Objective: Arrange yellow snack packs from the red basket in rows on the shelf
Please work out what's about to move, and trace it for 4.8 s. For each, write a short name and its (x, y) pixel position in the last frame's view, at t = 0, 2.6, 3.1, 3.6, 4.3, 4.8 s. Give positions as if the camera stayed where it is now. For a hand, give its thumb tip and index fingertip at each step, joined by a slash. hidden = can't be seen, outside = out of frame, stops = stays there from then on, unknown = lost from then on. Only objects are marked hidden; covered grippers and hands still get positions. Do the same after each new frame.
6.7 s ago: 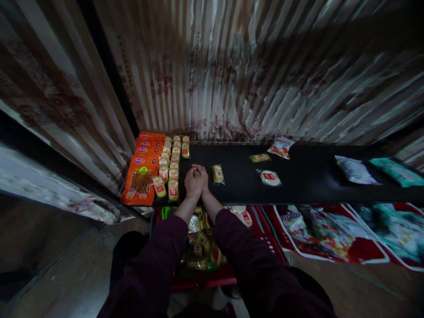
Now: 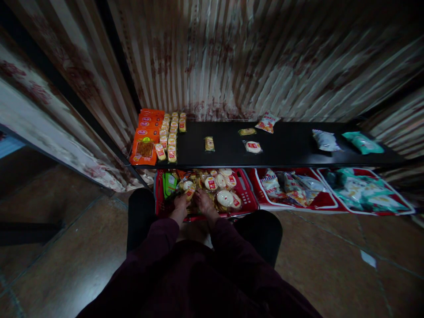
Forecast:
yellow snack pack with red label: (189, 192) (188, 189) (190, 184) (192, 183) (195, 182) (196, 176)
left hand: (188, 193)/(185, 194) (187, 188)/(188, 187) (189, 189)/(189, 187) (193, 191)/(188, 187) (197, 190)/(193, 185) (196, 186)/(192, 178)

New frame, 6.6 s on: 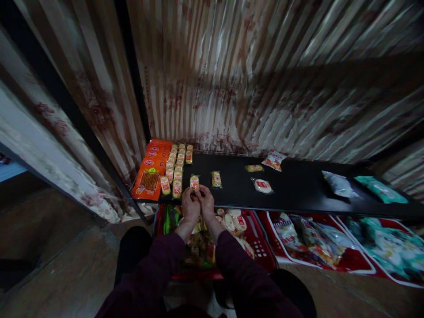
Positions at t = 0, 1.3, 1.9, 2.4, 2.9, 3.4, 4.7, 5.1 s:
yellow snack pack with red label: (195, 183) (193, 169) (190, 164) (190, 162) stops
left hand: (192, 197)/(194, 189) (193, 176)/(196, 173) (192, 171)/(195, 168) (192, 170)/(193, 166) (192, 169)/(192, 166) (192, 170)/(192, 163) (181, 152)/(176, 148) (180, 152)/(177, 149)
right hand: (196, 190)/(197, 187) (194, 174)/(194, 171) (192, 170)/(191, 167) (190, 170)/(189, 166) (193, 170)/(190, 166) (193, 171)/(190, 166) (192, 153)/(194, 151) (190, 152)/(193, 149)

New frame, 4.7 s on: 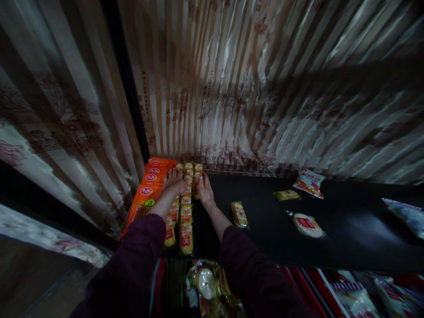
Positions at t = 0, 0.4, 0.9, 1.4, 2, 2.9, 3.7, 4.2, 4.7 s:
left hand: (187, 176)/(180, 170) (186, 176)/(181, 170) (185, 177)/(181, 171) (182, 179)/(177, 170) (179, 244)/(173, 220) (171, 247)/(169, 225) (170, 248)/(169, 226) (180, 255)/(173, 231) (189, 279)/(191, 255)
right hand: (201, 177)/(204, 172) (199, 175)/(201, 170) (198, 175)/(198, 170) (206, 179)/(207, 174) (198, 226)/(201, 209) (182, 223)/(191, 205) (181, 222)/(191, 207) (188, 226)/(195, 208) (196, 267)/(197, 241)

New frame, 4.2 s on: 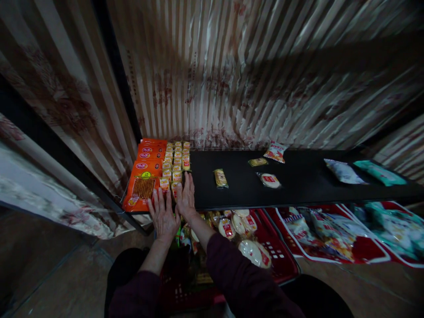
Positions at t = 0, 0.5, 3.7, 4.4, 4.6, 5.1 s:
yellow snack pack with red label: hidden hidden (185, 269) (195, 263) (196, 258) (195, 256)
left hand: (175, 206)/(169, 190) (184, 218)/(184, 203) (191, 261)/(196, 249) (195, 251)/(194, 242) stops
right hand: (181, 185)/(186, 174) (188, 209)/(188, 195) unknown

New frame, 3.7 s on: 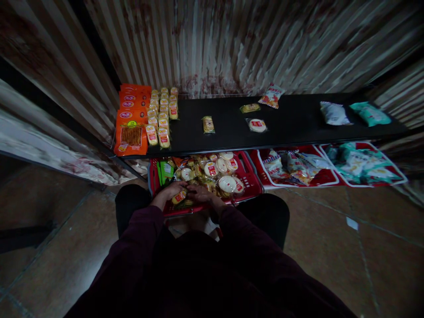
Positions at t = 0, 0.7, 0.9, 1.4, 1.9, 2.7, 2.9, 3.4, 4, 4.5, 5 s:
yellow snack pack with red label: (179, 197) (185, 192) (186, 189) (185, 187) (189, 182) (195, 168) (193, 165) (192, 165) (189, 162) (188, 158) (186, 151)
left hand: (183, 192)/(188, 185) (185, 184)/(185, 179) (187, 185)/(186, 180) (187, 184)/(185, 180) (190, 183)/(190, 177) (190, 170)/(189, 169) stops

